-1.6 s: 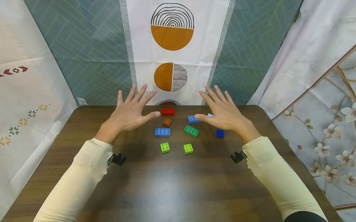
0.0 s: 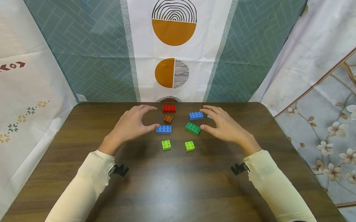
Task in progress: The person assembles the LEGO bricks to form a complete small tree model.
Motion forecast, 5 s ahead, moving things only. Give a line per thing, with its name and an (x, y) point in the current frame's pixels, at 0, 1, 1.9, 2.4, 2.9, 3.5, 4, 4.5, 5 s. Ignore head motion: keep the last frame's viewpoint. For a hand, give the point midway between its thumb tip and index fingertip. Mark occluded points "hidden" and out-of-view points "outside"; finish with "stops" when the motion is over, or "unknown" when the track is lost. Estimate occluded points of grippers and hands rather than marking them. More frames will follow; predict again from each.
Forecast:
lime green square brick: (166, 145) (166, 145) (166, 145) (167, 144) (170, 145) (174, 145) (175, 147) stops
lime green square brick: (190, 146) (190, 146) (190, 146) (190, 146) (190, 144) (184, 143) (179, 143) stops
left hand: (156, 117) (160, 137) (161, 146) (162, 146) (165, 147) (169, 147) (171, 147) (172, 148) (173, 145)
right hand: (199, 119) (195, 129) (191, 141) (190, 145) (190, 145) (184, 143) (181, 144) stops

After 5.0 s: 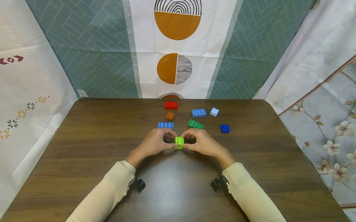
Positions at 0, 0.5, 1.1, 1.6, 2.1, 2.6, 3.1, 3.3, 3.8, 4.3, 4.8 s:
right hand: (181, 143) (180, 142) (180, 142) (180, 143) (180, 143) (180, 143) (179, 143) (179, 143) (188, 135) (213, 125) (226, 124)

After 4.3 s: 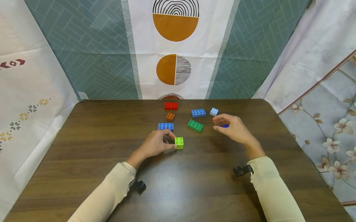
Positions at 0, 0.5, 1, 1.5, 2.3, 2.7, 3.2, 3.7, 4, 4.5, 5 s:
dark blue square brick: (225, 126) (225, 126) (225, 128) (224, 128) (219, 127) (211, 129) (197, 134) (185, 137) (182, 138) (181, 138) (179, 138)
right hand: (212, 124) (225, 123) (227, 128) (226, 128) (221, 127) (212, 130) (199, 135) (186, 138) (183, 139) stops

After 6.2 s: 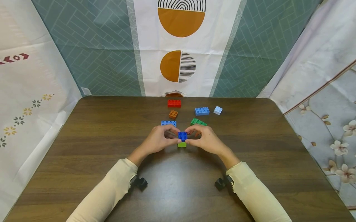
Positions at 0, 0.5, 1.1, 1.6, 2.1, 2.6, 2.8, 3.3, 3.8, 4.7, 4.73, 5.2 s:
left hand: (179, 138) (180, 137) (179, 138) (180, 138) (180, 138) (180, 139) (179, 138) (173, 125) (172, 122) (173, 125) stops

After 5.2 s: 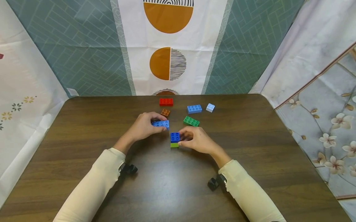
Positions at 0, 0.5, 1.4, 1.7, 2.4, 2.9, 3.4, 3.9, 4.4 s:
light blue long brick: (161, 125) (164, 131) (166, 134) stops
left hand: (164, 125) (168, 132) (170, 135) stops
right hand: (177, 140) (176, 140) (176, 140) (176, 140) (177, 140) (176, 140) (177, 140) (185, 127) (188, 117)

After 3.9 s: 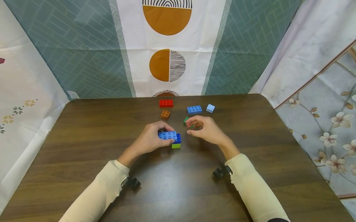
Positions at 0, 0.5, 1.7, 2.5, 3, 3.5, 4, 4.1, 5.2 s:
dark green long brick: (191, 123) (191, 123) (191, 124) (190, 126) (187, 133) stops
right hand: (185, 128) (188, 118) (187, 123) (185, 127) (182, 135) (180, 136) stops

